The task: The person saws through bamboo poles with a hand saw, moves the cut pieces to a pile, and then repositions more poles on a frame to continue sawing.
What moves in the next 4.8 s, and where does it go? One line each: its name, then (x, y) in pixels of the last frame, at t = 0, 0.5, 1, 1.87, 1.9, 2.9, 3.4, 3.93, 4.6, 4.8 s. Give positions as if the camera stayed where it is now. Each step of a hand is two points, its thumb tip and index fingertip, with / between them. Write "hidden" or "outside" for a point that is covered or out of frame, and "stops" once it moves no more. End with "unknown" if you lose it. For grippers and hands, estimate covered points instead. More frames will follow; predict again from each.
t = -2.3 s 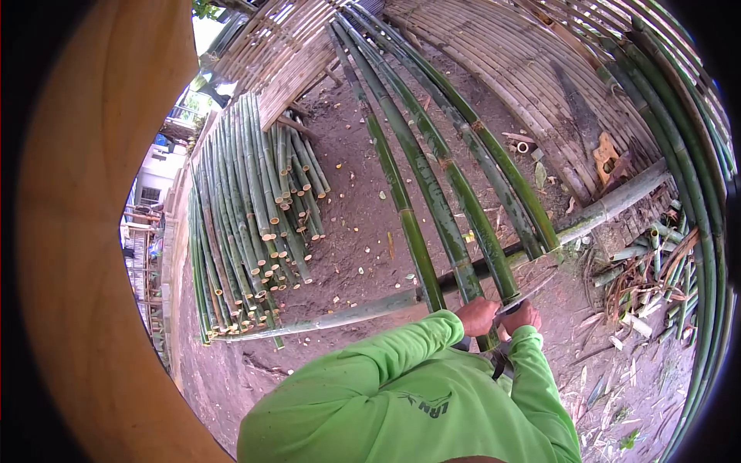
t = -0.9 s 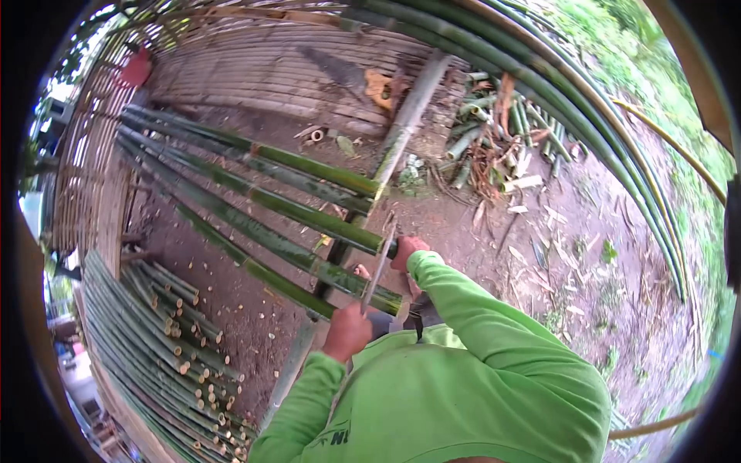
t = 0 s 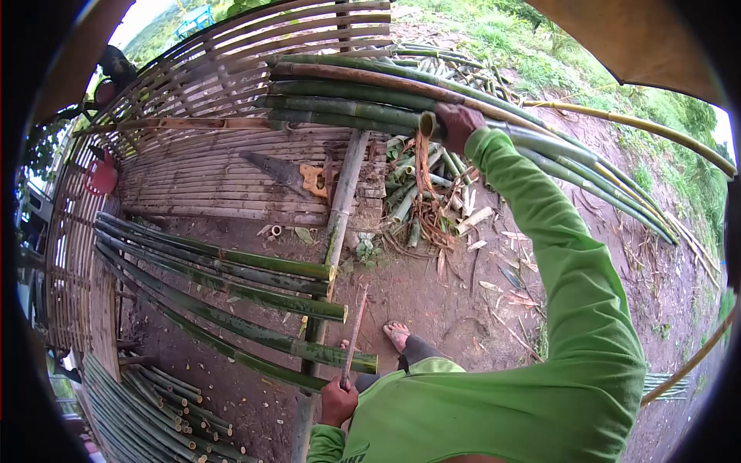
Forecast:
metal-framed hacksaw: (355, 333) (353, 300) (319, 192) (337, 213) stops
glossy green bamboo pole with dark patch: (203, 336) (203, 336) (203, 336) (203, 336) (203, 336) (163, 423) outside outside outside outside
left hand: (351, 386)/(346, 388) (363, 363)/(354, 365) (330, 225)/(327, 223) (311, 386)/(301, 386) (311, 392)/(301, 392) outside outside outside outside outside
right hand: (443, 130)/(437, 115) (471, 206)/(475, 183) (483, 355)/(487, 345) (380, 353)/(374, 333) (370, 356)/(364, 336) (284, 401)/(278, 388) (217, 438)/(221, 433) outside outside outside

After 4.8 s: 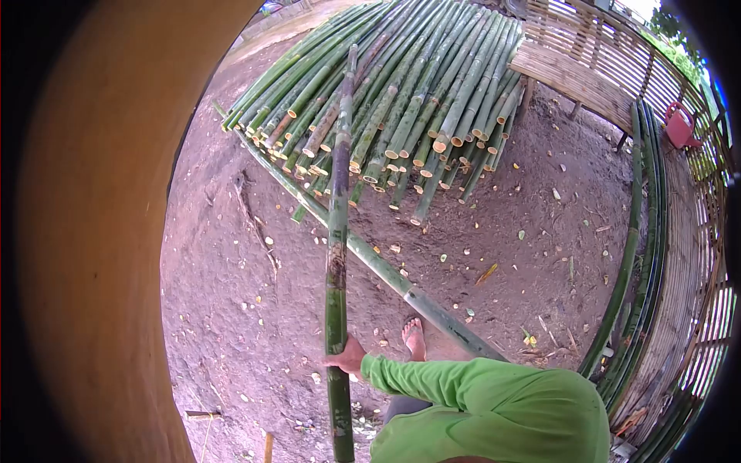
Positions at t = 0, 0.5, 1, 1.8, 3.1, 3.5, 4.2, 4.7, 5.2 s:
glossy green bamboo pole with dark patch: (337, 255) (318, 198) (299, 71) hidden hidden hidden hidden hidden hidden
thick green bamboo pole: (631, 241) (631, 241) (631, 241) (617, 294) (547, 271) (438, 222) (301, 129) (301, 47) hidden
mottled green bamboo pole: (651, 245) (651, 245) (651, 245) (651, 245) (651, 245) (651, 245) (651, 245) (651, 245) (646, 329)
left hand: (366, 431)/(350, 422) (353, 410)/(334, 401) (294, 152)/(270, 135) (472, 386)/(467, 372) (372, 418)/(364, 410) (362, 397)/(354, 388) (278, 301)/(285, 293) (405, 266)/(414, 260) (404, 359)/(397, 356)
right hand: (323, 360)/(330, 341) (323, 246)/(334, 226) (444, 321)/(456, 308) (523, 437)/(540, 436) (523, 286)/(518, 286) (410, 278)/(419, 269) (345, 205)/(355, 204) (530, 350)/(540, 351) (576, 423)/(598, 422)

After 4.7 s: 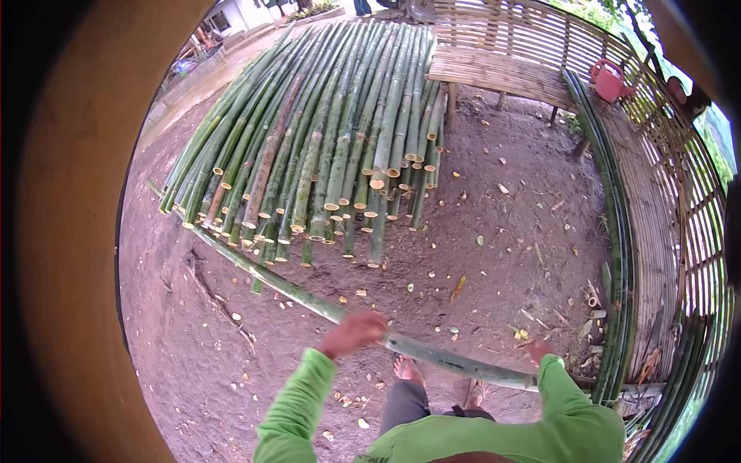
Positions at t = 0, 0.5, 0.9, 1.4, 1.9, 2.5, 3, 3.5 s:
mottled green bamboo pole: (616, 237) (642, 295) (639, 294) (606, 269) (569, 305) (317, 287) (207, 224) (189, 146)
left hand: (379, 333)/(385, 322) (406, 404)/(399, 402) (511, 406)/(501, 396) (529, 398)/(522, 389) outside outside (241, 409)/(220, 401) (288, 268)/(269, 253)
right hand: (525, 351)/(534, 347) (595, 395)/(615, 385) (582, 395)/(596, 387) (525, 384)/(523, 373) (521, 298)/(508, 301) (313, 320)/(317, 307) (292, 277)/(303, 260) (456, 349)/(464, 338)

